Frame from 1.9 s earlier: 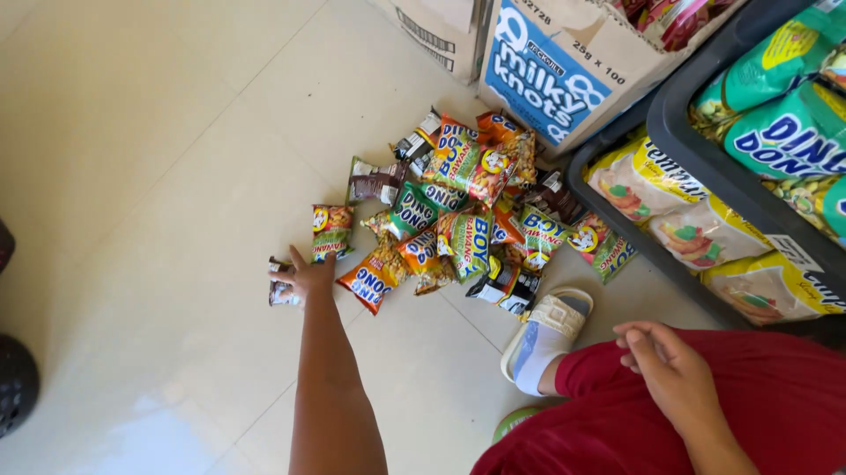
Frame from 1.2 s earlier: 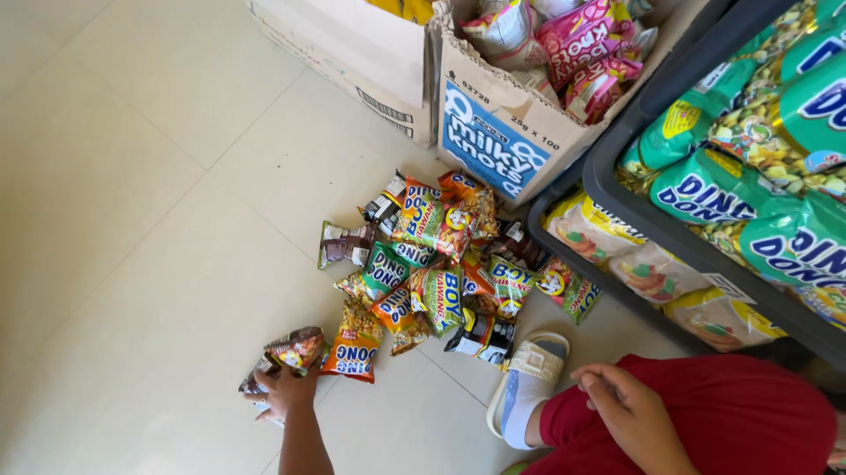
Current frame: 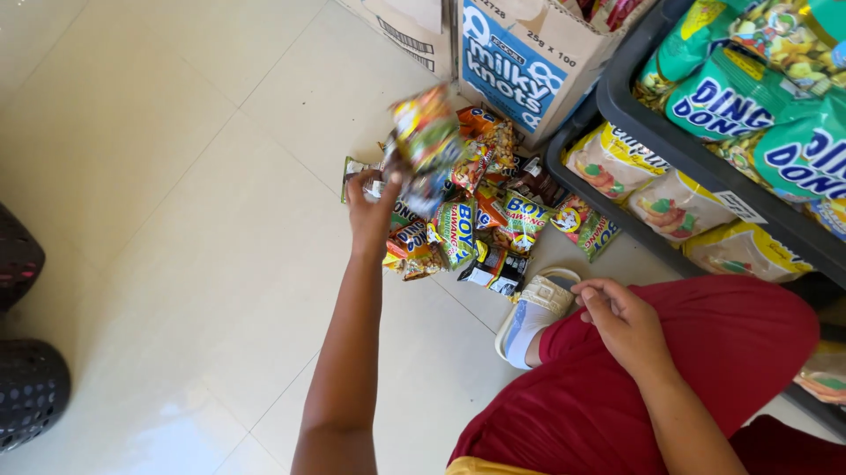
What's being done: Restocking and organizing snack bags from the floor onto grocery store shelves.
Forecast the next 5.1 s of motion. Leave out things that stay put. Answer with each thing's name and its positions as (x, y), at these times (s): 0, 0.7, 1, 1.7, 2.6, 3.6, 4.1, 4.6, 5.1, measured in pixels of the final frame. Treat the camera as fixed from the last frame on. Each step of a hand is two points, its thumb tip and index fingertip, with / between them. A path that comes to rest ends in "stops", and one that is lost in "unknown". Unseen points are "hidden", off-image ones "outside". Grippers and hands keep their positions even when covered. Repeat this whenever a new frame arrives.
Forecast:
black Ding Dong snack bag: (496, 269) (496, 269) (496, 269) (542, 248) (769, 325) (808, 303) (806, 396) outside outside
green Boy Bawang snack bag: (424, 125) (468, 97) stops
brown and white snack bag: (420, 185) (420, 103) stops
orange Ding Dong snack bag: hidden (381, 209) (404, 200) stops
left hand: (398, 183)/(374, 181) (379, 222)/(355, 215) (446, 255)/(432, 250) (531, 239)/(562, 251) (774, 332)/(749, 290) (807, 301)/(774, 237) (808, 377)/(799, 339) (725, 436)/(722, 381) outside
right hand: (589, 293)/(577, 290) (602, 294)/(589, 291) (607, 295)/(593, 292) (647, 265)/(641, 241) outside unknown

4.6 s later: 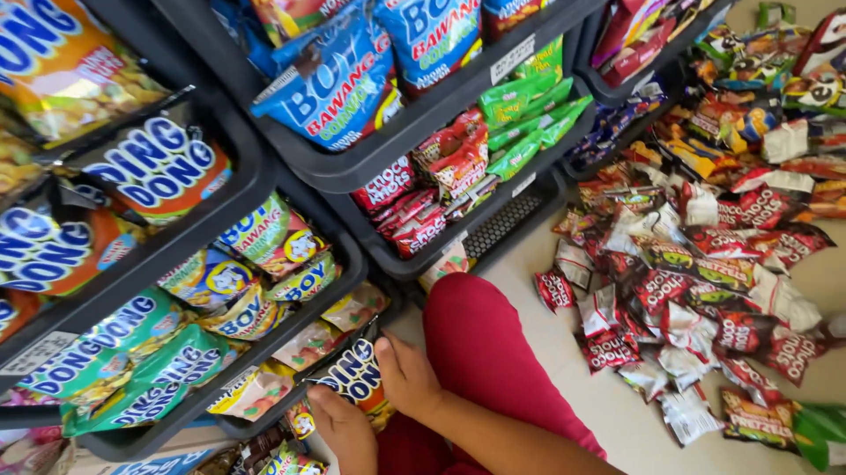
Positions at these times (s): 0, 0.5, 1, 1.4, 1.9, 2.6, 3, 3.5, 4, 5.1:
black Ding Dong snack bag: (353, 381) (360, 383) (371, 394) (318, 429) (289, 439) (318, 440) (308, 455) (311, 461) outside outside
left hand: (359, 468)/(333, 447) (365, 378)/(341, 375) (317, 409)/(319, 401) (274, 469)/(240, 461) (263, 465)/outside (256, 472)/(270, 456) outside outside/(274, 474) outside outside
right hand: (382, 341)/(370, 343) (386, 343)/(377, 344) (373, 378)/(379, 368) (341, 379)/(340, 391) (319, 393)/(307, 409) (329, 406)/(326, 412) (322, 414)/(322, 424) (317, 419)/(314, 429) (323, 427)/(324, 400) (331, 433)/(329, 412)

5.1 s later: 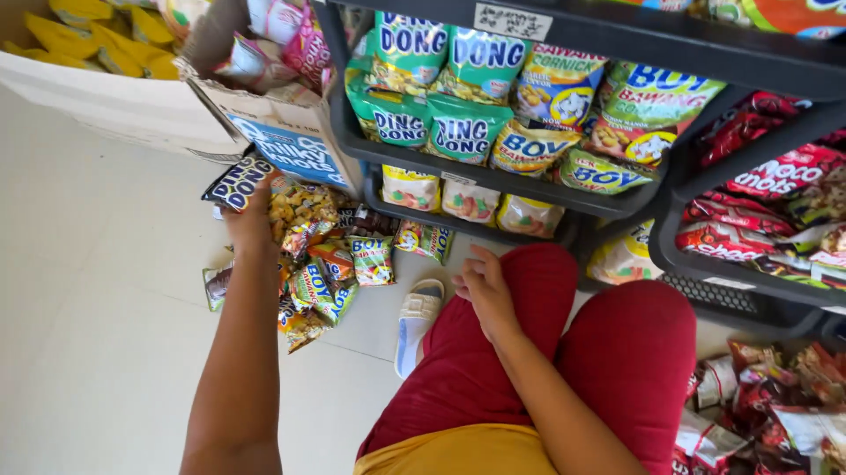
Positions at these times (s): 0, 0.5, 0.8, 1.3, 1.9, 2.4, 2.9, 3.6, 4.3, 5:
black Ding Dong snack bag: (264, 194) (465, 269) (501, 257) outside hidden hidden hidden outside outside outside
left hand: (264, 183)/(242, 181) (459, 276)/(442, 252) (505, 260)/(481, 237) outside unknown
right hand: (468, 268)/(472, 251) (473, 271)/(489, 240) (526, 250)/(531, 232) outside unknown

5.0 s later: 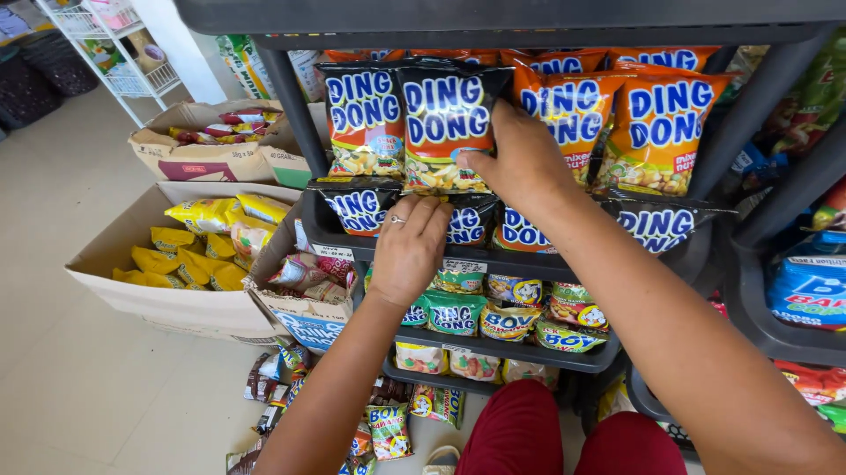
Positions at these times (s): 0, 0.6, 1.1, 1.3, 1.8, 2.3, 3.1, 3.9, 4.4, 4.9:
black Ding Dong snack bag: (447, 127) (450, 130) (460, 135) (465, 137) (477, 142) (447, 159) stops
left hand: (440, 232)/(449, 203) (462, 234)/(478, 210) unknown

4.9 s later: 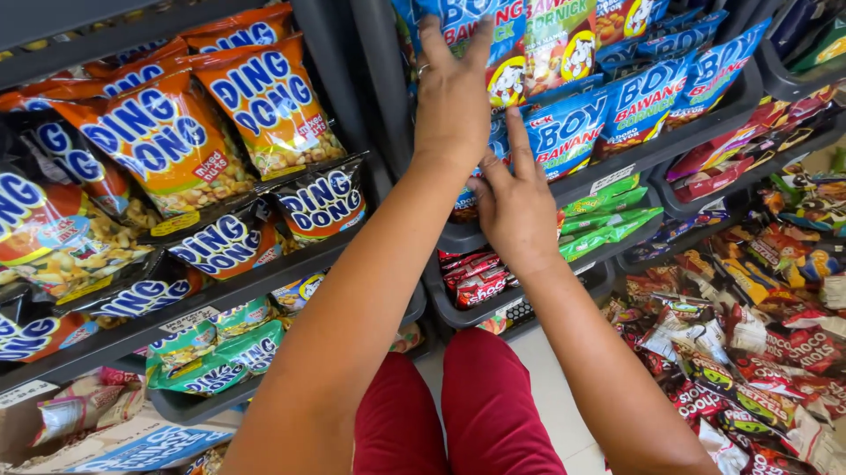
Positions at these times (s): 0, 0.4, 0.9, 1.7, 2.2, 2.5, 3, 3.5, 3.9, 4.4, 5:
orange Ding Dong snack bag: hidden hidden hidden outside outside outside (283, 453) (294, 443) (298, 451) (290, 420) (303, 426)
green Boy Bawang snack bag: hidden hidden hidden hidden hidden hidden outside outside outside (276, 471) outside
left hand: (472, 75)/(487, 15) (495, 135)/(510, 82) (314, 390)/(313, 380) outside outside outside outside outside/(270, 468) outside/(284, 465) outside/(252, 453) outside
right hand: (472, 184)/(476, 143) (505, 196)/(522, 162) (419, 344)/(413, 329) (304, 433)/(298, 413) (303, 443)/(306, 439) (292, 443)/(292, 432) (281, 463)/(269, 422) (283, 425)/(280, 433) (284, 433)/(285, 437) (278, 401)/(262, 424) (289, 414)/(293, 406)

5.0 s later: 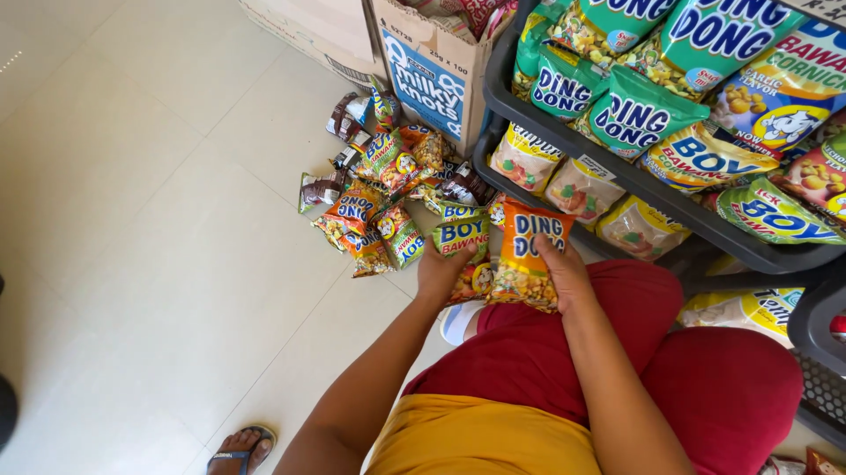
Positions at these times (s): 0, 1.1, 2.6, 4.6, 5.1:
orange Ding Dong snack bag: (531, 255) (515, 246) (541, 261) hidden hidden
left hand: (475, 248)/(449, 240) (520, 232)/(503, 216) (558, 262)/(523, 230) (440, 207)/(433, 186) (539, 209)/(532, 212)
right hand: (542, 238)/(536, 231) (536, 223)/(536, 211) (581, 245)/(571, 219) (558, 247)/(565, 229) (626, 254)/(620, 236)

